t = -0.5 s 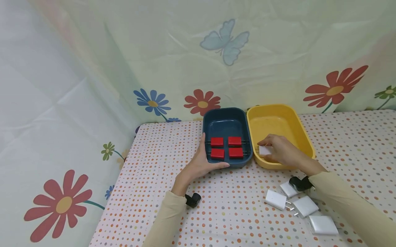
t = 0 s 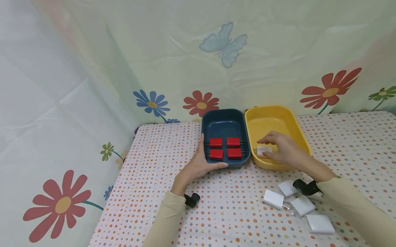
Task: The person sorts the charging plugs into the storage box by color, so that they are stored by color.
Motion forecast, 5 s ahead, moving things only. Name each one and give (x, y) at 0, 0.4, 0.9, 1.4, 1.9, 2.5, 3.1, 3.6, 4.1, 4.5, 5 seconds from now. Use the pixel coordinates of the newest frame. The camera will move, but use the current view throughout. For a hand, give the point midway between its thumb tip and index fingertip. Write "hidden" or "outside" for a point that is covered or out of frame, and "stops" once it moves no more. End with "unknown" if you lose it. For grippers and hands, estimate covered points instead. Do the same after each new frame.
white charging plug: (273, 199) (273, 199) (273, 199) (274, 199) (273, 203) (273, 204) (271, 201) (283, 156) (283, 140) (282, 147) (285, 152)
right hand: (268, 149) (276, 156) (278, 184) (271, 200) (272, 207) (275, 208) (273, 205) (286, 161) (287, 142) (286, 149) (289, 153)

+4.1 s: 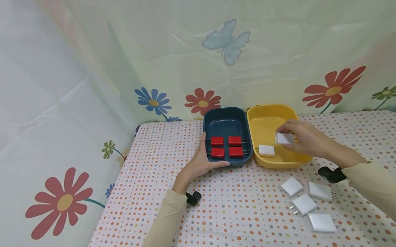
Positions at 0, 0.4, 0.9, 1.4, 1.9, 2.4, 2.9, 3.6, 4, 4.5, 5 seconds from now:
white charging plug: (285, 139) (284, 146) (287, 151) stops
white charging plug: (291, 187) (291, 187) (291, 187) (291, 187) (291, 187) (291, 187) (291, 188) (290, 187) (289, 188) (288, 187) (302, 169)
right hand: (290, 141) (289, 148) (291, 152) (293, 150) (292, 153) (291, 183) (295, 194) (291, 192) (288, 192) (290, 192) (304, 174)

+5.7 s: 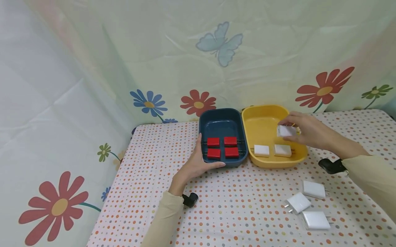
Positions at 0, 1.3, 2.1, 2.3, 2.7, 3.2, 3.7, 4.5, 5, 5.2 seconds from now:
white charging plug: (287, 131) (277, 137) stops
white charging plug: (314, 189) (314, 189) (314, 189) (314, 189) (314, 189) (314, 189) (313, 188) (313, 189) (312, 173) (305, 161)
right hand: (290, 134) (282, 140) (284, 140) (289, 145) (307, 160) (319, 184) (316, 191) (314, 191) (312, 176) (305, 164)

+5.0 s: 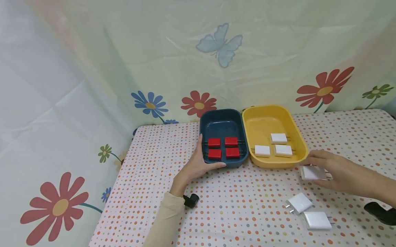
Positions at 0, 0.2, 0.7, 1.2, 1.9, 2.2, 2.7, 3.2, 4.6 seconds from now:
white charging plug: (313, 173) (305, 161) (275, 131) (271, 122) (271, 125) (271, 125) (271, 127) (271, 127) (275, 127)
right hand: (313, 176) (306, 164) (280, 135) (275, 125) (275, 127) (278, 127) (278, 127) (279, 126) (297, 189)

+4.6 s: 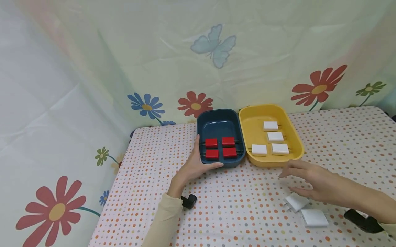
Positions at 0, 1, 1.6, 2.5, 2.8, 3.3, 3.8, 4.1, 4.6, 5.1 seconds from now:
white charging plug: (297, 201) (296, 195) (294, 191) (265, 132) (261, 135) (257, 138) stops
right hand: (294, 187) (297, 200) (294, 195) (269, 137) (264, 138) (261, 140) (260, 140) (259, 139) (269, 142) (295, 175)

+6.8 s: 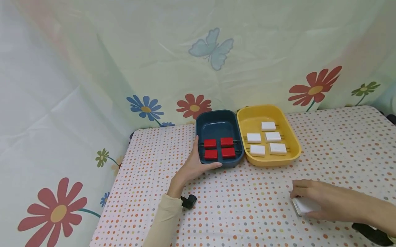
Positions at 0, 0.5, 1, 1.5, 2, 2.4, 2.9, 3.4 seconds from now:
white charging plug: (306, 205) (276, 143) (256, 123) (250, 123) (249, 127) stops
right hand: (304, 209) (278, 151) (260, 127) (255, 125) (253, 129) (252, 129) (261, 123) unknown

